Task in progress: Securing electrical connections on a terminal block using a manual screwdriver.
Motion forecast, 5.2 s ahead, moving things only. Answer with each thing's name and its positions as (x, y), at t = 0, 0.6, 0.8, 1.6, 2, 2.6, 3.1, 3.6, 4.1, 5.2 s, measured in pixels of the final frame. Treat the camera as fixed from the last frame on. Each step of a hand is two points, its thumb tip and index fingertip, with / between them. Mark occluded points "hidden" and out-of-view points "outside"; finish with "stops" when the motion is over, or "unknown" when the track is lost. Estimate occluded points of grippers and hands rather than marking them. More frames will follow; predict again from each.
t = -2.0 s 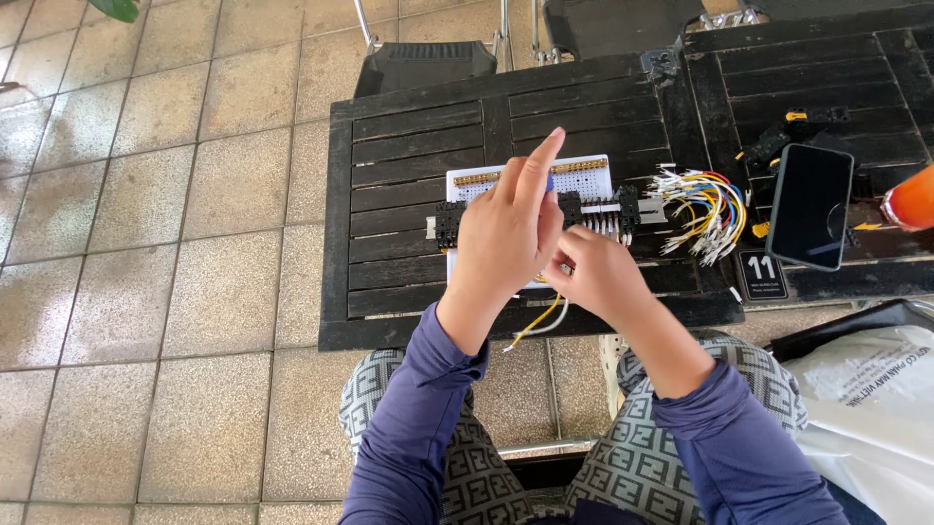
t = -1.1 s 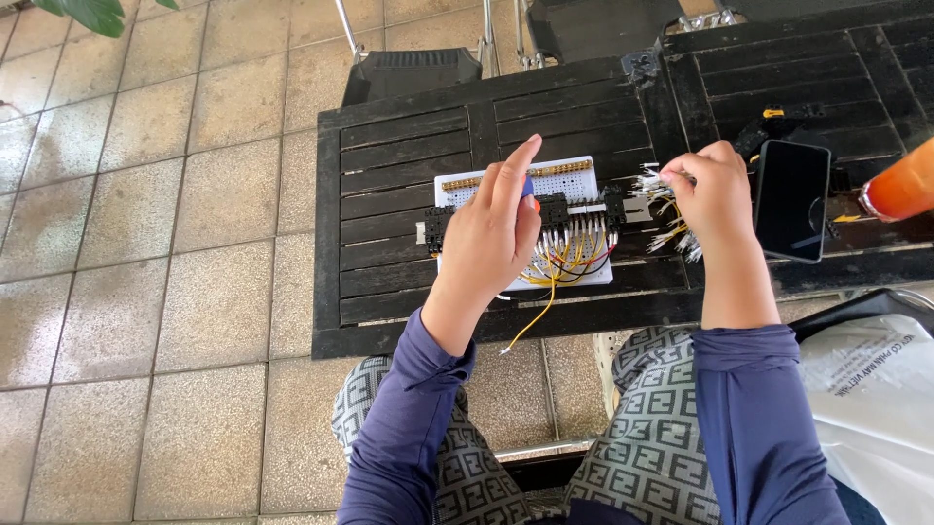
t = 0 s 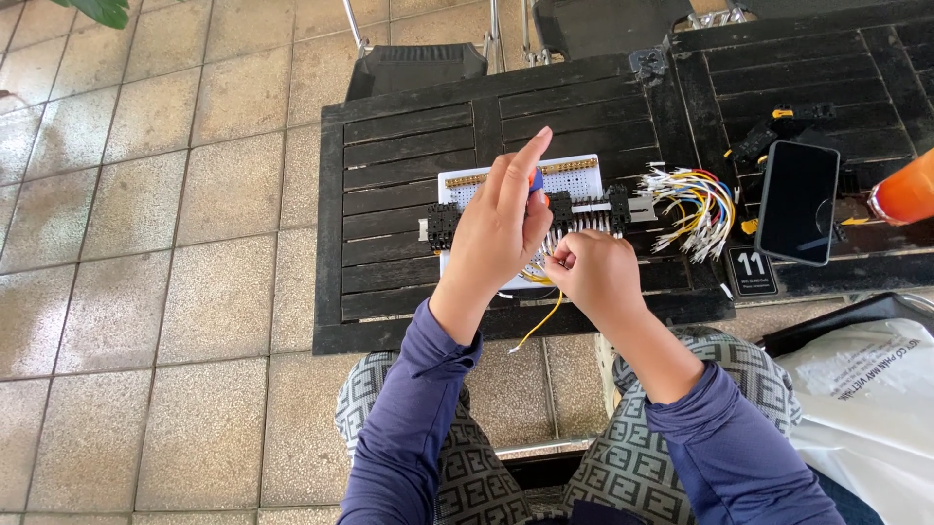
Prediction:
blue and orange screwdriver: (536, 182) (555, 189) (544, 190) (564, 186) (545, 180) (542, 177) (545, 175) (566, 185) (557, 194) (534, 182)
yellow wire with white ends: (549, 314) (551, 315) (551, 315) (555, 315) (608, 305) (685, 224) hidden hidden hidden hidden
left hand: (534, 193)/(545, 134) (565, 184)/(576, 148) (566, 183)/(558, 160) (567, 184)/(584, 137) (566, 184)/(557, 132) (545, 190)/(553, 133) (550, 186)/(547, 125) (564, 195)/(587, 146) (583, 202)/(569, 156) (562, 188)/(574, 152)
right hand: (556, 260)/(562, 264) (553, 262)/(561, 265) (552, 262)/(562, 265) (552, 262)/(561, 266) (586, 250)/(591, 251) (687, 167)/(685, 168) (588, 224)/(590, 225) (568, 251)/(571, 256) (571, 258)/(572, 260) (569, 261)/(574, 262)

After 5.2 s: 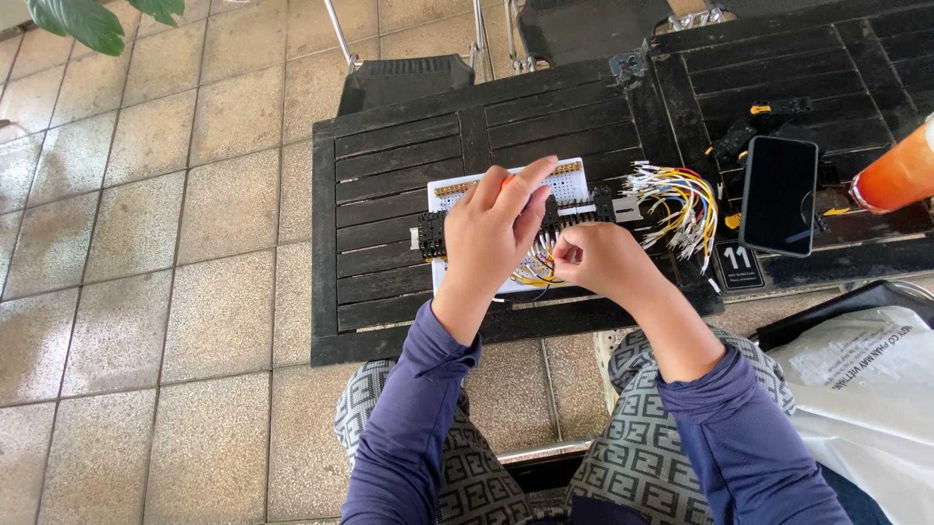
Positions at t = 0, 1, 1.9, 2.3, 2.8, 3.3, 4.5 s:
blue and orange screwdriver: (514, 188) (533, 195) (548, 203) (533, 194) (411, 192) (406, 195) (553, 197)
left hand: (542, 192)/(550, 158) (544, 199)/(537, 145) (579, 192)/(543, 189) (545, 197)/(541, 150) (426, 189)/(389, 152) (423, 188)/(388, 157) (563, 200)/(567, 146)
right hand: (558, 263)/(562, 263) (547, 254)/(558, 252) (555, 245)/(564, 256) (544, 246)/(550, 260) (530, 220)/(527, 217) (665, 162)/(670, 158) (558, 245)/(568, 247)

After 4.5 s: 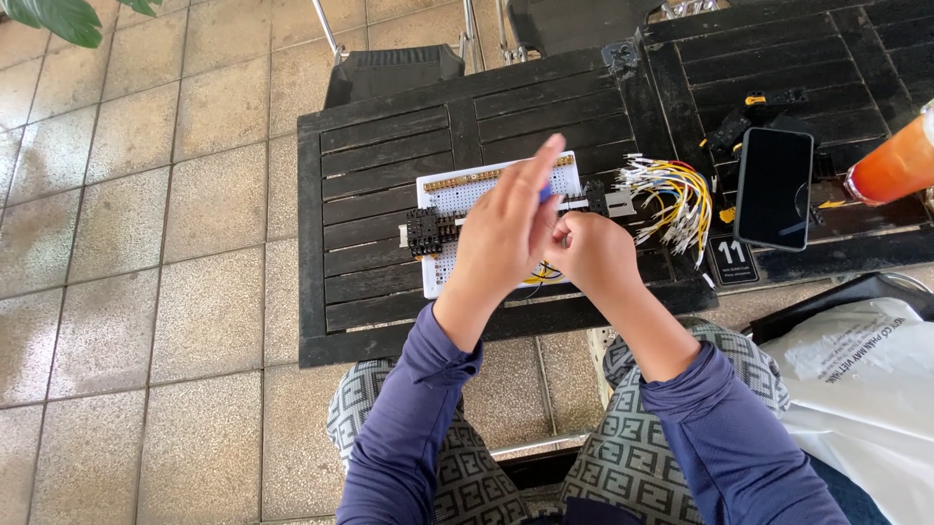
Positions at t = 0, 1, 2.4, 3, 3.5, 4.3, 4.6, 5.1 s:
blue and orange screwdriver: (544, 193) (509, 175) (494, 197) (505, 201) (501, 211) (511, 206) (500, 205) (497, 200)
black wire with white ends: hidden hidden hidden hidden hidden hidden (557, 252) (660, 147)
left hand: (555, 195)/(558, 139) (522, 185)/(508, 129) (494, 208)/(507, 175) (505, 208)/(524, 174) (504, 217)/(504, 169) (512, 215)/(515, 148) (503, 211)/(508, 150) (504, 210)/(507, 152)
right hand: (551, 240)/(561, 242) (552, 248)/(561, 245) (533, 260)/(546, 269) (536, 258)/(531, 257) (535, 245)/(539, 256) (528, 261)/(540, 269) (554, 256)/(557, 236) (663, 159)/(666, 136)

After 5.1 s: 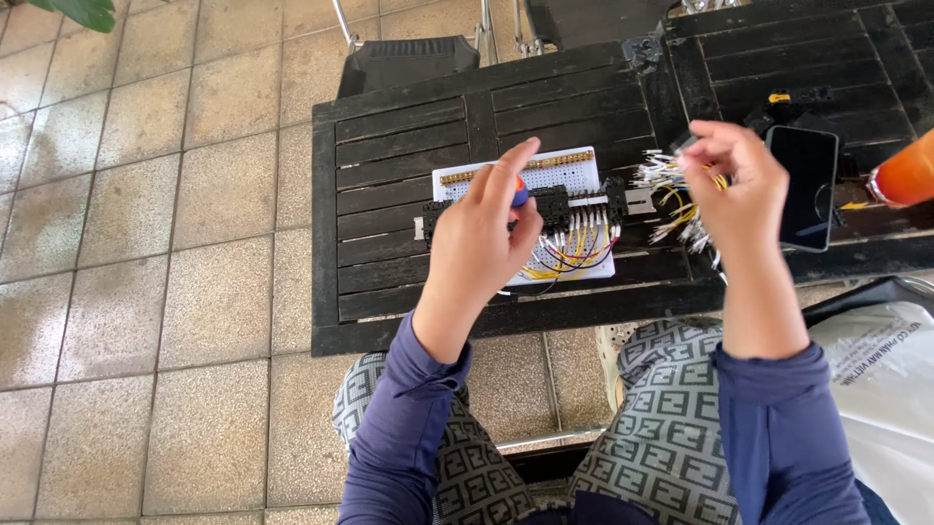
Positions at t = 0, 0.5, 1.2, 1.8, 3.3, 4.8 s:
blue and orange screwdriver: (520, 194) (508, 193) (506, 194) (514, 185) (526, 197) (555, 197)
left hand: (526, 205)/(532, 146) (513, 203)/(520, 149) (512, 202)/(519, 149) (521, 190)/(521, 135) (531, 206)/(516, 133) (557, 206)/(574, 143)
right hand: (686, 157)/(689, 133) (690, 210)/(676, 207) (711, 199)/(697, 186) (550, 249)/(552, 244) (565, 282)/(576, 281) (560, 251)/(568, 254)

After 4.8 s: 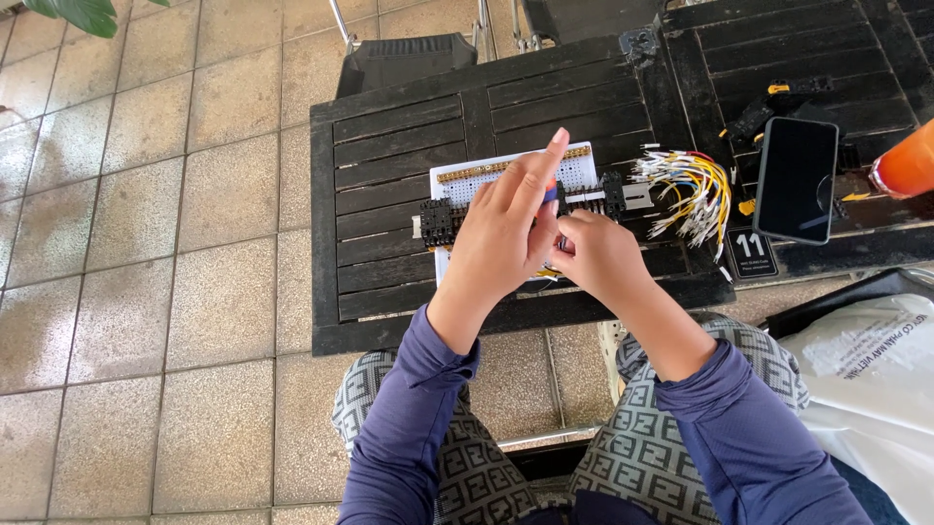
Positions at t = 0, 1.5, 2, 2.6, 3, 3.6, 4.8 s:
left hand: (553, 202)/(568, 137) (559, 192)/(560, 142) (572, 198)/(590, 153) (572, 196)/(554, 187) (559, 196)/(568, 142) (555, 191)/(552, 136) (563, 198)/(577, 141)
right hand: (559, 247)/(568, 250) (557, 243)/(563, 247) (563, 242)/(569, 242) (564, 238)/(568, 241) (566, 245)/(566, 247) (718, 153)/(711, 139) (563, 241)/(571, 241)

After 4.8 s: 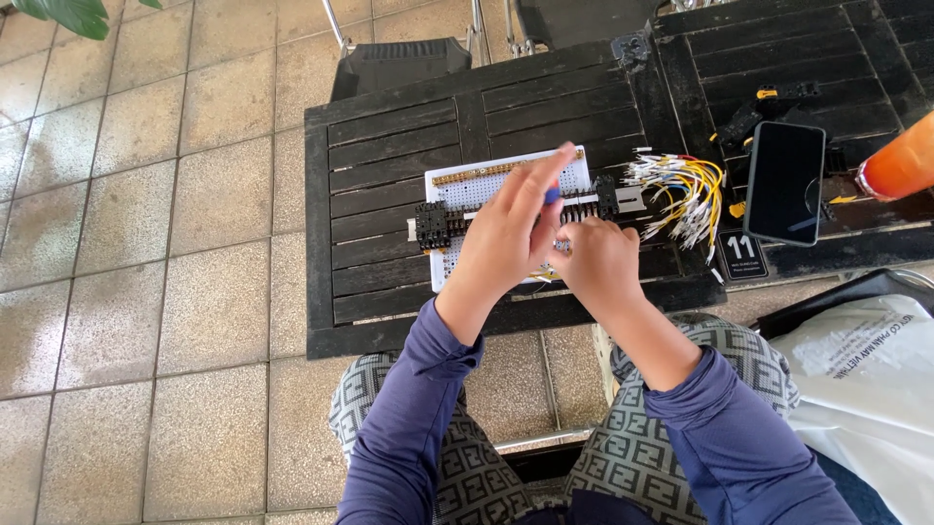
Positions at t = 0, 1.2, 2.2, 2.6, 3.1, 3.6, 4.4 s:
blue and orange screwdriver: (552, 194) (547, 189) (543, 191) (534, 181) (534, 179) (546, 180) (544, 174)
left hand: (557, 200)/(571, 145) (553, 197)/(558, 135) (550, 197)/(562, 138) (540, 189)/(546, 137) (539, 186)/(548, 130) (550, 191)/(565, 135) (558, 180)/(557, 143)
right hand: (557, 243)/(565, 244) (610, 194)/(603, 189) (597, 213)/(597, 187) (583, 219)/(586, 195) (582, 214)/(576, 197) (541, 242)/(550, 249) (547, 248)/(552, 255)

